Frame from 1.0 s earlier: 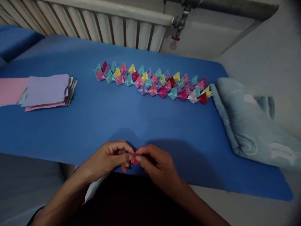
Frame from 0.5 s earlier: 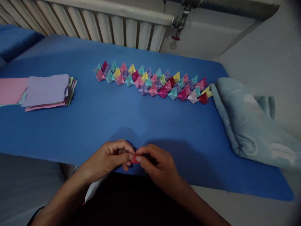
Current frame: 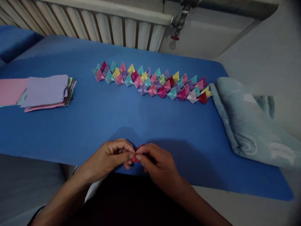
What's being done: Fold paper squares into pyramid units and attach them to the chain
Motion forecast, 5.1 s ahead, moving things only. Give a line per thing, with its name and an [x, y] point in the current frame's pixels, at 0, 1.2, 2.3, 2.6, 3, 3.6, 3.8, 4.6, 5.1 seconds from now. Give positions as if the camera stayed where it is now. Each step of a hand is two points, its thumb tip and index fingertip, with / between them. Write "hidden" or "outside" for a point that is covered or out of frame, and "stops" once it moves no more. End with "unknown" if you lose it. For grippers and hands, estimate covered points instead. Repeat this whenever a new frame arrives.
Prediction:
red origami paper unit: [135, 159] [142, 148] [138, 148] [138, 145] [138, 141] [130, 125] [128, 120] [128, 113] [127, 115]
left hand: [135, 154]/[135, 157] [133, 135]/[141, 142] [137, 139]/[137, 136] [134, 132]/[141, 137] [134, 130]/[141, 134] [124, 116]/[131, 118] [124, 110]/[130, 113] [125, 105]/[123, 105] [128, 115]/[129, 113]
right hand: [140, 155]/[135, 158] [149, 160]/[143, 162] [143, 159]/[136, 164] [145, 156]/[138, 159] [147, 152]/[139, 150] [149, 122]/[143, 124] [144, 112]/[140, 113] stops

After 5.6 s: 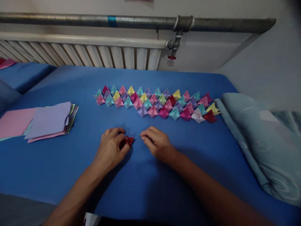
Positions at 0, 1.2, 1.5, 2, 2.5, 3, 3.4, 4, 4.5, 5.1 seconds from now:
red origami paper unit: [128, 141] [125, 144] [125, 144] [125, 144] [123, 142] [125, 136] [133, 122] [133, 123] [134, 124] [135, 126]
left hand: [128, 142]/[129, 142] [114, 141]/[114, 139] [119, 152]/[116, 148] [116, 142]/[114, 140] [120, 135]/[121, 138] [123, 130]/[124, 132] [133, 117]/[132, 119] [132, 119]/[132, 119] [132, 120]/[133, 120] [132, 121]/[134, 122]
right hand: [144, 137]/[139, 138] [142, 139]/[137, 138] [141, 141]/[131, 134] [139, 136]/[133, 133] [130, 136]/[128, 136] [134, 131]/[132, 129] [139, 121]/[139, 122] [138, 121]/[135, 123] stops

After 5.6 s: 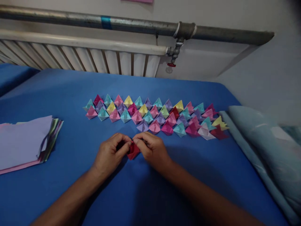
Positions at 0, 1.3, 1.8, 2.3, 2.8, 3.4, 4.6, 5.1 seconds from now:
left hand: [130, 142]/[131, 145] [130, 143]/[132, 146] [131, 143]/[134, 143] [131, 139]/[133, 145] [129, 150]/[127, 150] [128, 151]/[126, 156] [122, 149]/[122, 150] [127, 159]/[125, 163]
right hand: [137, 139]/[133, 143] [135, 143]/[133, 148] [138, 145]/[137, 150] [140, 141]/[137, 145] [135, 145]/[133, 149] [132, 147]/[132, 151] [135, 143]/[133, 148] [135, 142]/[132, 147]

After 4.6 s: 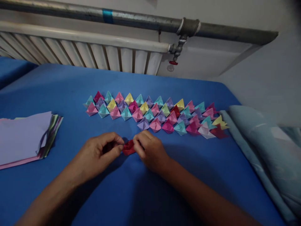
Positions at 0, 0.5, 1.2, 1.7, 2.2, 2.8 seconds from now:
red origami paper unit: [128, 148] [130, 148] [130, 148] [130, 147] [129, 142] [130, 124]
left hand: [123, 146]/[123, 147] [128, 156]/[126, 160] [128, 156]/[126, 156] [126, 154]/[125, 157] [124, 149]/[123, 153] [128, 130]/[127, 133]
right hand: [135, 140]/[134, 145] [135, 140]/[133, 145] [135, 140]/[133, 145] [135, 141]/[132, 144] [147, 138]/[140, 141] [148, 139]/[142, 143]

